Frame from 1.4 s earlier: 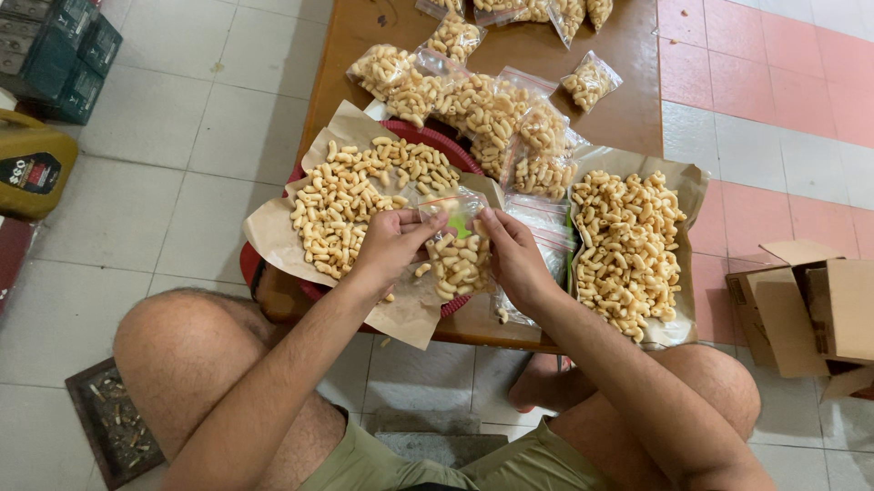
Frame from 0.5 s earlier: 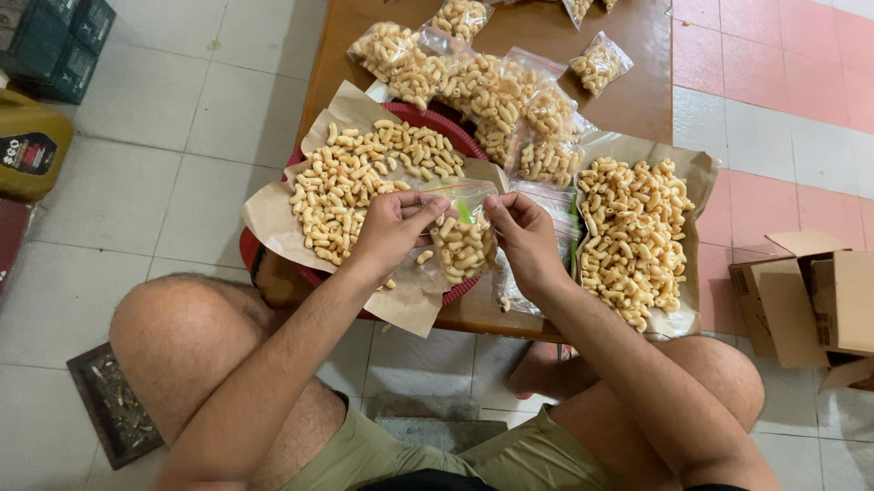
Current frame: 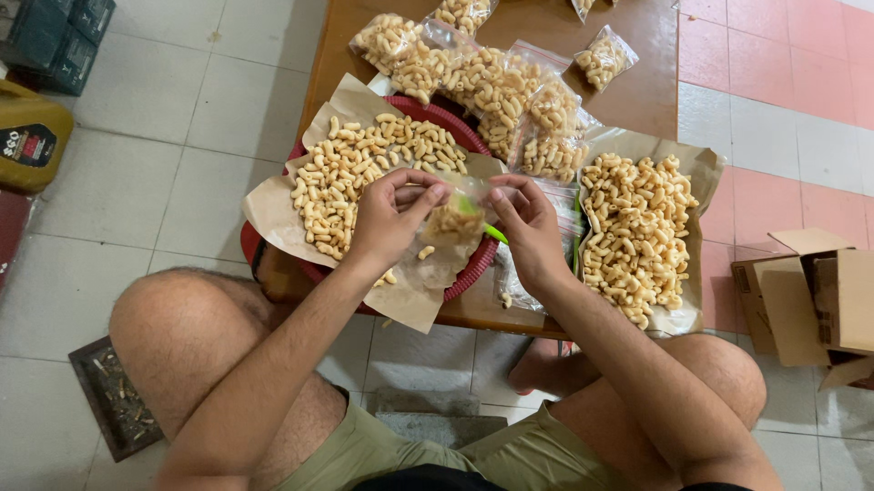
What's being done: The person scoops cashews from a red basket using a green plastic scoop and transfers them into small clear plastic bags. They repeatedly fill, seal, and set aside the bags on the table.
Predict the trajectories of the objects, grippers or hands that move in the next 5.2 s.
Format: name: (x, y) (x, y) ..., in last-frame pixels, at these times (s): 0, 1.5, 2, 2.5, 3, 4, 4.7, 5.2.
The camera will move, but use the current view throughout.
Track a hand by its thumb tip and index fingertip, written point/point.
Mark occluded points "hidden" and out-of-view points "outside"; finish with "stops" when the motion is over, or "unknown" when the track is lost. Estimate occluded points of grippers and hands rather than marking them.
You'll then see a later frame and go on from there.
filled clear zip bag of snacks: (455, 218) (454, 239) (470, 224) (463, 221) (468, 241) (468, 242) (465, 226) (462, 218)
left hand: (445, 186)/(443, 180) (446, 212)/(446, 203) (454, 226)/(451, 211) (448, 211)/(450, 203) (462, 229)/(465, 220) (464, 230)/(468, 224) (451, 212)/(455, 204) (444, 201)/(447, 195)
right hand: (489, 191)/(487, 183) (475, 218)/(467, 213) (504, 199)/(497, 195) (494, 201)/(493, 189) (469, 222)/(471, 216) (469, 232)/(476, 228) (489, 223)/(497, 219) (499, 216)/(504, 212)

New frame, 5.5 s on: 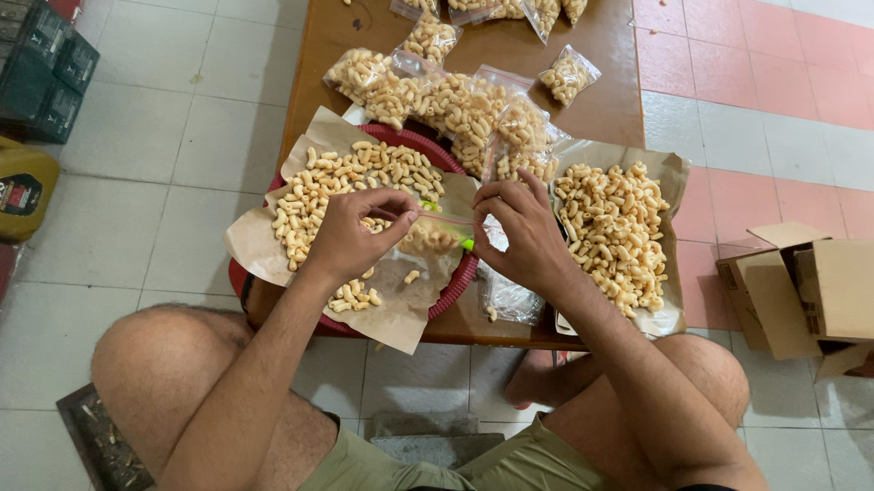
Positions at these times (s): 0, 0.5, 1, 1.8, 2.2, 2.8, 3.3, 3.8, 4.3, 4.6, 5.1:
filled clear zip bag of snacks: (433, 235) (431, 231) (412, 216) (444, 249) (487, 103) (497, 91) stops
left hand: (416, 219)/(419, 212) (412, 214)/(413, 208) (394, 206)/(394, 199) (418, 218)/(415, 207) (410, 212)/(406, 202) (412, 221)/(407, 213) (418, 223)/(412, 214) (417, 225)/(412, 218) (417, 226)/(412, 217) (424, 230)/(414, 221) (424, 233)/(415, 223)
right hand: (477, 226)/(481, 224) (480, 224)/(485, 222) (498, 215)/(503, 213) (475, 235)/(463, 243) (517, 184)/(508, 170) (526, 250)/(524, 230) (525, 243)/(526, 228) (523, 240)/(521, 227) (524, 243)/(519, 226) (519, 267)/(519, 232) (541, 246)/(533, 231)

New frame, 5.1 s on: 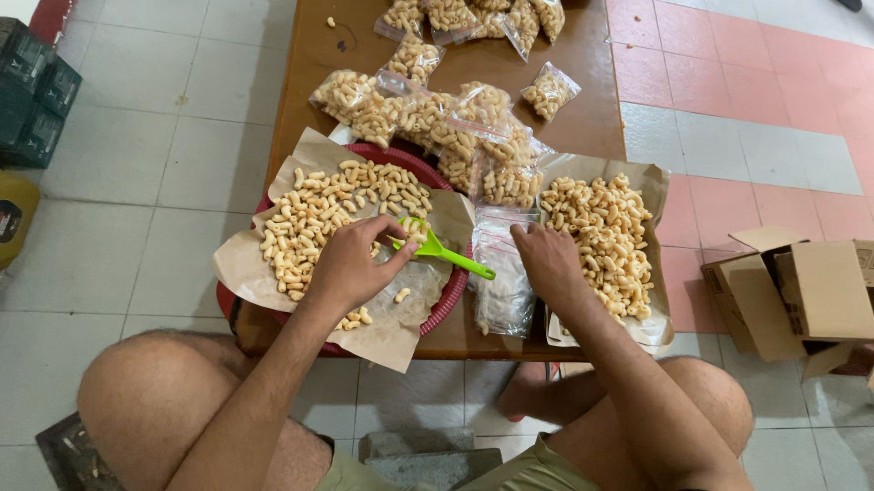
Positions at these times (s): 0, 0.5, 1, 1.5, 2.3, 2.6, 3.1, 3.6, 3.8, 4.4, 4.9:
clear zip bag with red seal: (505, 243) (524, 202) (435, 281) (425, 277) (421, 278) (421, 278) (423, 289) (406, 247) (418, 231) (411, 215) (420, 262)
left hand: (412, 251)/(403, 241) (414, 260)/(412, 246) (455, 292)/(441, 222) (429, 289)/(423, 207) (435, 304)/(428, 213) (430, 304)/(426, 216) (435, 287)/(432, 215) (392, 267)/(391, 226) (377, 217)/(378, 198) (337, 187)/(317, 156) (433, 276)/(431, 206)
right hand: (529, 258)/(521, 243) (546, 205)/(553, 209) (428, 274)/(434, 272) (431, 262)/(422, 251) (428, 268)/(428, 256) (428, 268)/(439, 256) (425, 282)/(410, 267) (451, 262)/(418, 226) (463, 250)/(443, 212) (467, 234)/(482, 167) (425, 264)/(434, 199)

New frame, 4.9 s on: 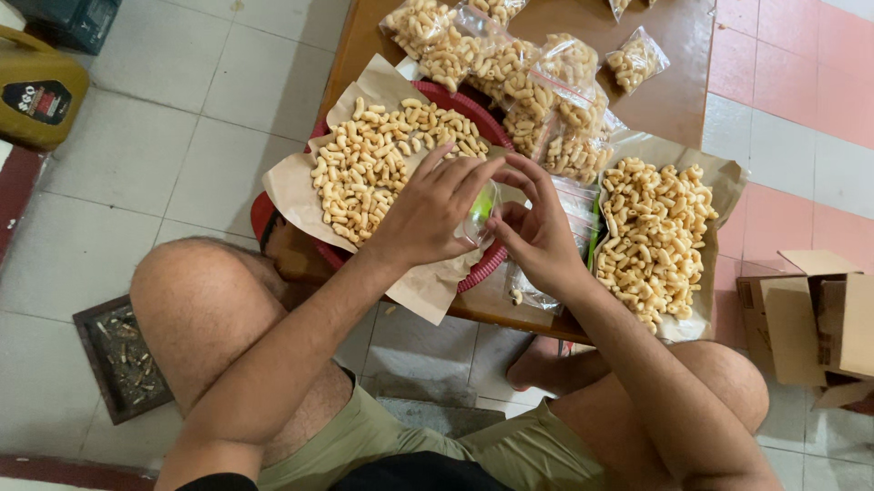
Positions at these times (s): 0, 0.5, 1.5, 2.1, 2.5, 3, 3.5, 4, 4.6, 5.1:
clear zip bag with red seal: (479, 218) (431, 116) (445, 172) (456, 172) (466, 134) (455, 115) (453, 112) (451, 133) (455, 116) (456, 118)
green plastic scoop: (482, 205) (472, 200) (507, 169) (514, 152) (492, 118) (517, 142) (487, 176) (491, 124) (514, 143) (434, 203)
left hand: (486, 235)/(505, 160) (473, 151)/(445, 58) (434, 190)/(443, 108) (447, 191)/(455, 107) (491, 158)/(454, 51) (487, 131)/(450, 29) (483, 131)/(446, 26) (458, 161)/(439, 63) (475, 141)/(445, 40) (475, 138)/(449, 43)
right hand: (487, 221)/(510, 153) (505, 230)/(509, 210) (542, 200)/(537, 184) (559, 195)/(553, 174) (548, 179)/(542, 148) (553, 188)/(554, 160) (518, 201)/(511, 182) (533, 177)/(529, 145) (556, 185)/(550, 158) (470, 225)/(457, 206)

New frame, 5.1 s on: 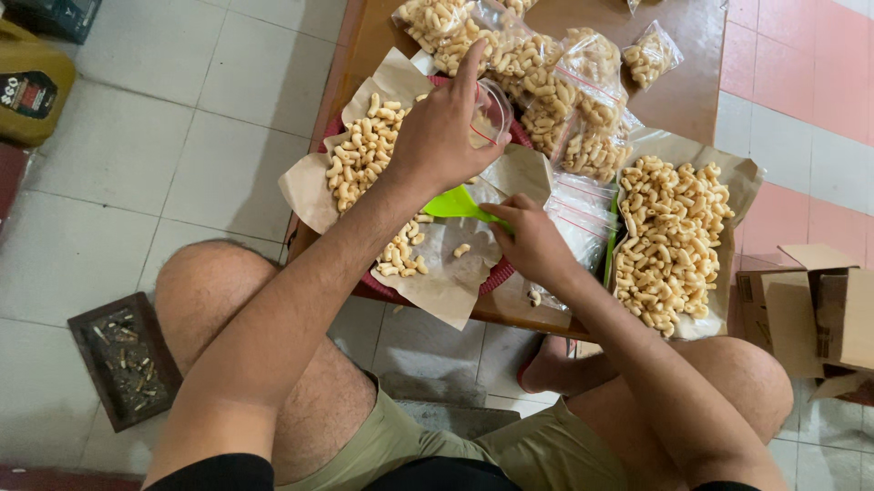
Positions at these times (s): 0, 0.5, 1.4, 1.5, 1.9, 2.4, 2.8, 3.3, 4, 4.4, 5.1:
clear zip bag with red seal: (488, 117) (481, 118) (484, 113) (486, 114) (483, 113) (483, 115) (477, 140) (488, 128) (483, 122) (468, 136) (492, 121)
green plastic scoop: (457, 205) (508, 135) (469, 246) (473, 236) (456, 268) (491, 199) (530, 128) (557, 107) (470, 187) (511, 125) (557, 93)
left hand: (505, 139)/(484, 38) (496, 132)/(465, 25) (505, 138)/(473, 35) (507, 139)/(476, 36) (504, 139)/(471, 33) (505, 141)/(472, 33) (483, 161)/(456, 62) (508, 157)/(475, 50) (522, 119)/(495, 31) (481, 161)/(451, 71) (511, 153)/(480, 35)
right hand: (493, 227)/(479, 206) (546, 184)/(537, 152) (515, 249)/(501, 239) (517, 241)/(505, 229) (501, 266)/(486, 257) (527, 214)/(520, 201) (572, 170)/(572, 143) (605, 161)/(605, 134) (510, 201)/(502, 195) (549, 166)/(547, 142) (603, 161)/(603, 124)

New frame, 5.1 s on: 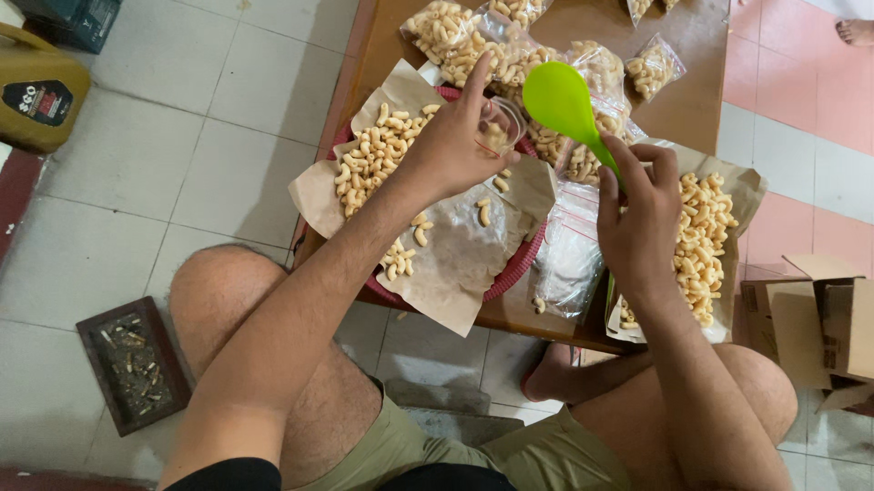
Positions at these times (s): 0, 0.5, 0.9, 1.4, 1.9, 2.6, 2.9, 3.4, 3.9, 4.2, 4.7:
clear zip bag with red seal: (498, 131) (499, 122) (495, 120) (480, 140) (492, 125) (480, 130) (482, 133) (484, 165) (484, 165) (485, 160) (479, 169)
green plastic scoop: (563, 104) (495, 219) (516, 169) (517, 123) (562, 111) (521, 194) (493, 184) (534, 131) (535, 122) (533, 181) (491, 174)
left hand: (517, 161)/(488, 48) (524, 150)/(495, 39) (522, 151)/(493, 36) (488, 168)/(460, 64) (518, 154)/(489, 39) (492, 143)/(480, 121) (490, 153)/(478, 121) (483, 186)/(473, 138) (489, 187)/(471, 124) (482, 191)/(469, 129) (483, 200)/(467, 147)
right hand: (608, 170)/(608, 134) (542, 228)/(531, 230) (548, 196)/(540, 174) (568, 181)/(561, 153) (606, 177)/(604, 138) (557, 213)/(549, 202) (524, 205)/(515, 189) (588, 184)/(576, 156) (592, 185)/(582, 153) (573, 215)/(564, 193) (521, 196)/(513, 184)

